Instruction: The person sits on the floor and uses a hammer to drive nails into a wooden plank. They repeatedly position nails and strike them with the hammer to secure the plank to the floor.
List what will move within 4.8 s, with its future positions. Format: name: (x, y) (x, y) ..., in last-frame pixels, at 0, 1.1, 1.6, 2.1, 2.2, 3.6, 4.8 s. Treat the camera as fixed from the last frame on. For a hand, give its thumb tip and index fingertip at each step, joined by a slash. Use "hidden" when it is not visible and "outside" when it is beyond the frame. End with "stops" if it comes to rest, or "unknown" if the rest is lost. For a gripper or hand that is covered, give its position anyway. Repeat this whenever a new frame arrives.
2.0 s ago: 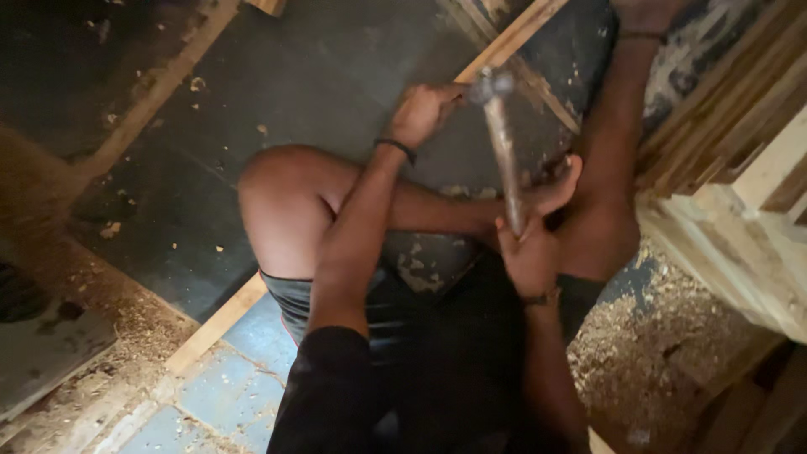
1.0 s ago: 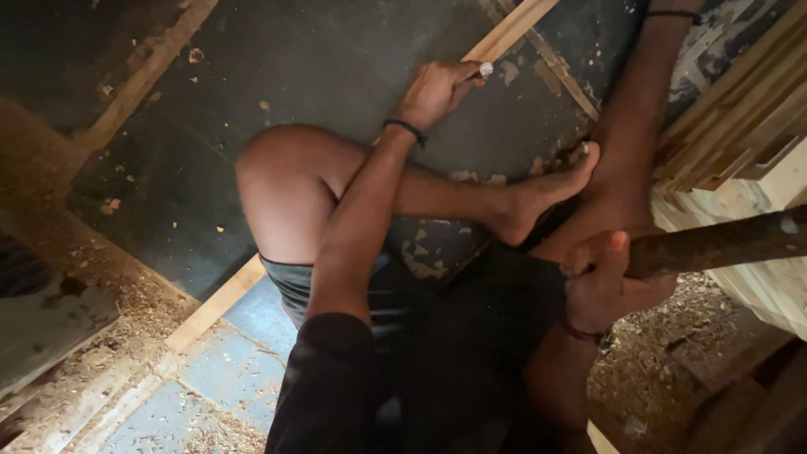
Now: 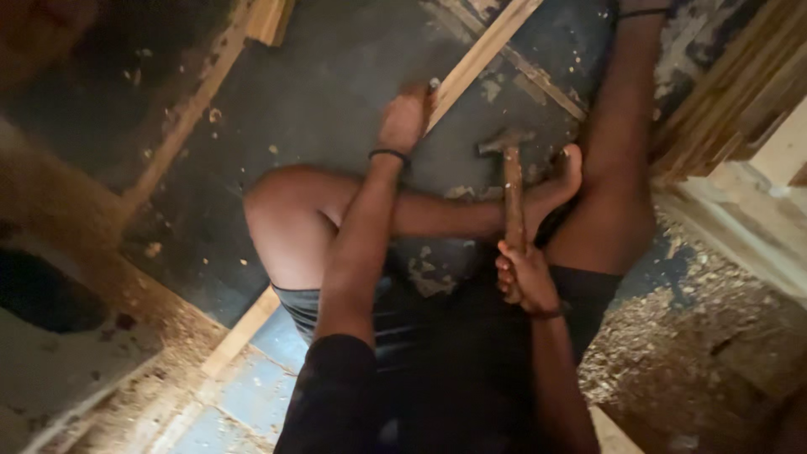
hammer with wooden handle: (513, 199) (493, 192) (493, 188) (493, 190) (496, 188) (663, 162) (630, 143)
nail-like metal spike: (431, 87) (453, 61) (449, 60) (457, 58) (471, 67) (482, 66) (485, 65)
left hand: (431, 97)/(423, 92) (465, 69)/(455, 65) (459, 61)/(468, 56) (469, 60)/(474, 63) (478, 75)/(480, 70) (484, 77)/(481, 71) (491, 76)/(490, 69)
right hand: (497, 243)/(504, 251) (483, 238)/(482, 248) (499, 207)/(487, 211) (488, 213)/(486, 213) (489, 213)/(488, 213) (568, 193)/(628, 173) (553, 186)/(607, 166)

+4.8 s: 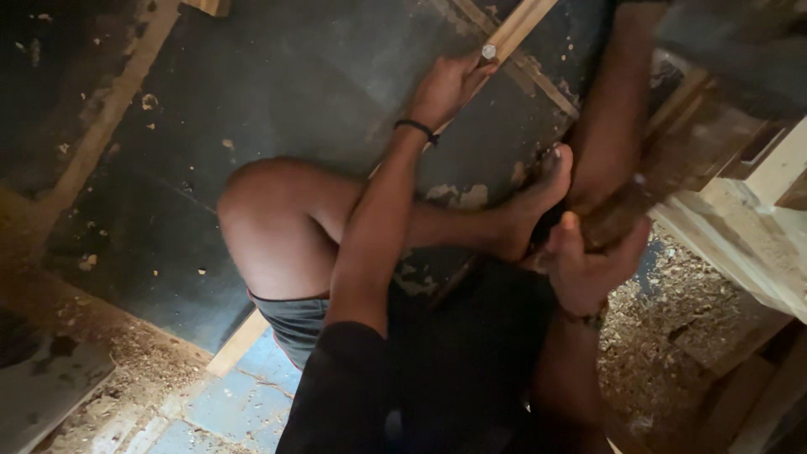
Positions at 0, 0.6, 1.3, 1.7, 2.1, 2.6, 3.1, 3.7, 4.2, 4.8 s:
hammer with wooden handle: (656, 177) (569, 121) (729, 226) (546, 135) (651, 156) (698, 212) (681, 196) (661, 156) (644, 130) (633, 124)
nail-like metal spike: (485, 54) (489, 61) (489, 64) (491, 77) (476, 67) (483, 66) (487, 78) (475, 66) (482, 70) (457, 56)
left hand: (492, 68)/(490, 58) (488, 67)/(490, 76) (492, 78)/(490, 69) (490, 82)/(481, 80) (485, 78)/(487, 77) (481, 74)/(481, 86) (486, 86)/(484, 73) (481, 79)/(479, 72) (485, 79)/(481, 71) (469, 63)/(473, 60)
right hand: (569, 213)/(627, 197) (538, 198)/(569, 181) (615, 229)/(684, 219) (532, 204)/(564, 185) (569, 218)/(611, 186) (603, 229)/(644, 216) (581, 208)/(646, 187) (569, 220)/(596, 202) (560, 206)/(597, 196) (549, 205)/(563, 189)

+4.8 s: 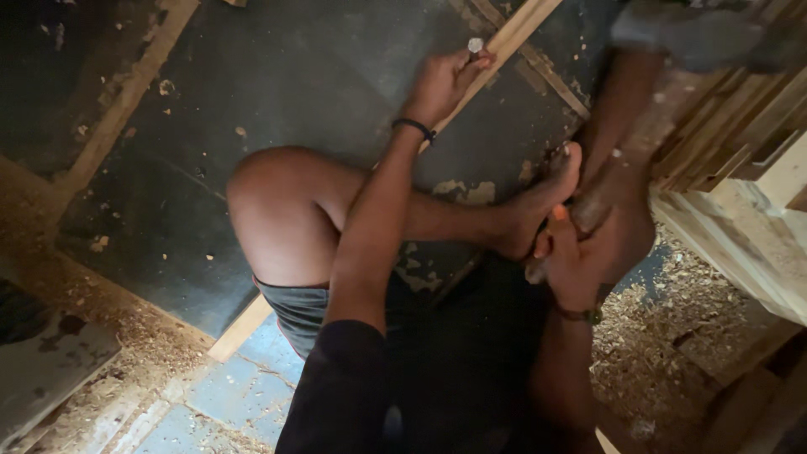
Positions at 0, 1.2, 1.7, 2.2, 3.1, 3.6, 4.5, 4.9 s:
hammer with wooden handle: (649, 126) (613, 122) (665, 127) (543, 127) (514, 114) (513, 196) (507, 192) (508, 189)
nail-like metal spike: (473, 49) (471, 46) (474, 49) (471, 45) (475, 51) (441, 33) (442, 67) (430, 80)
long narrow wooden plank: (494, 55) (494, 55) (494, 55) (494, 55) (494, 55) (494, 55) (555, 98) (516, 83)
left hand: (485, 57)/(489, 54) (478, 57)/(480, 50) (483, 60)/(477, 51) (483, 58)/(482, 51) (475, 67)/(480, 54) (443, 43)/(442, 38) (455, 106)/(429, 77) (444, 103)/(418, 82)
right hand: (559, 205)/(574, 189) (553, 201)/(576, 182) (574, 196)/(625, 173) (528, 197)/(572, 159) (507, 185)/(531, 164) (495, 222)/(495, 220) (490, 209)/(488, 211) (489, 207)/(490, 207)

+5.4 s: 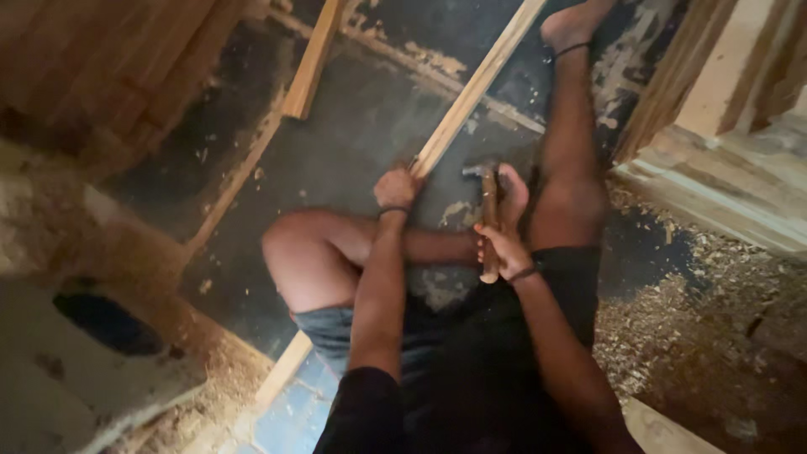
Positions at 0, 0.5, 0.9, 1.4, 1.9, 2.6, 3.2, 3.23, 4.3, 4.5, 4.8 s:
hammer with wooden handle: (489, 212) (493, 214) (490, 207) (490, 207) (532, 174) (540, 139) (484, 169) (485, 165) (467, 174) (485, 168) (536, 142)
nail-like metal spike: (412, 163) (409, 162) (409, 143) (406, 146) (416, 145) (426, 144) (425, 145) (423, 143) (429, 154) stops
left hand: (423, 177)/(405, 177) (411, 168)/(405, 165) (411, 149)/(409, 141) (417, 147)/(415, 144) (423, 149)/(418, 149) (428, 150)/(424, 148) (430, 151)/(427, 149) stops
right hand: (478, 224)/(479, 224) (482, 232)/(481, 230) (477, 230)/(481, 225) (477, 234)/(481, 226) (493, 228)/(508, 211) (492, 178)/(498, 167) (471, 199)/(483, 199) (471, 199)/(482, 199) (464, 205)/(476, 196) (468, 202)/(476, 202) (491, 184)/(497, 179)

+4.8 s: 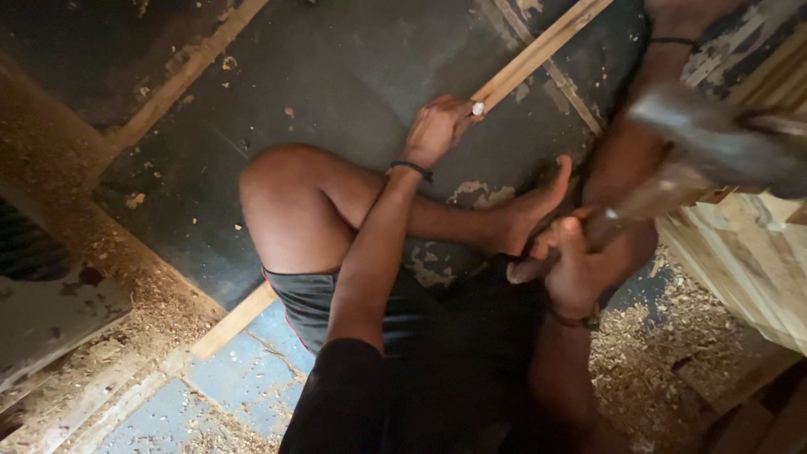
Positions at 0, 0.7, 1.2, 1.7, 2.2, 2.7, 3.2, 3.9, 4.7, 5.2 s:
hammer with wooden handle: (656, 195) (515, 156) (586, 192) (518, 164) (564, 181) (648, 207) (566, 185) (621, 178) (576, 166) (535, 154)
left hand: (478, 117)/(476, 111) (462, 122)/(471, 113) (479, 123)/(479, 116) (477, 122)/(479, 118) (476, 121)/(476, 114) (472, 123)/(474, 116) (471, 119)/(474, 113) (473, 117)/(470, 109) (469, 113)/(467, 107) (465, 117)/(459, 112)
right hand: (571, 220)/(577, 213) (510, 202)/(527, 200) (540, 210)/(551, 205) (518, 201)/(550, 179) (526, 211)/(533, 212) (570, 212)/(581, 208) (532, 215)/(537, 218) (552, 202)/(563, 189) (538, 208)/(549, 194) (514, 188)/(531, 178)

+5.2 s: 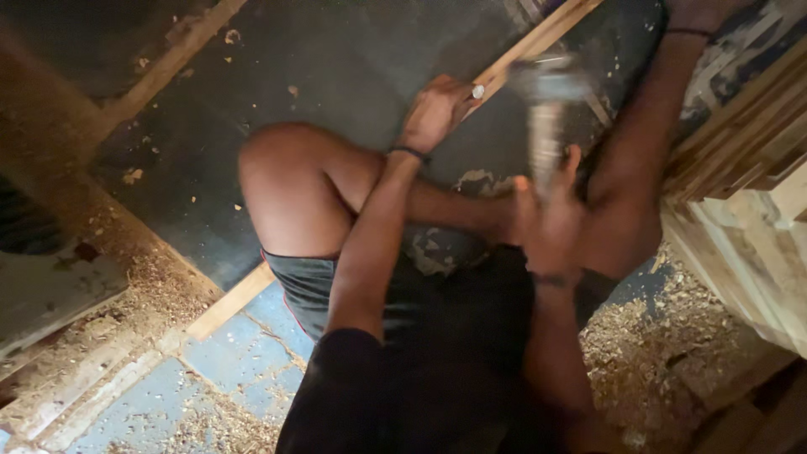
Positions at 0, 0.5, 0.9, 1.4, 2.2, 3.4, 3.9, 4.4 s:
hammer with wooden handle: (545, 141) (559, 176) (713, 233) (524, 148) (716, 244) (701, 211) (512, 132) (612, 164)
right hand: (521, 176)/(539, 166) (525, 208)/(530, 211) (614, 233)/(610, 223) (508, 189)/(523, 194) (661, 222)/(657, 211) (598, 214)/(603, 204) (505, 179)/(523, 178) (561, 197)/(554, 203)

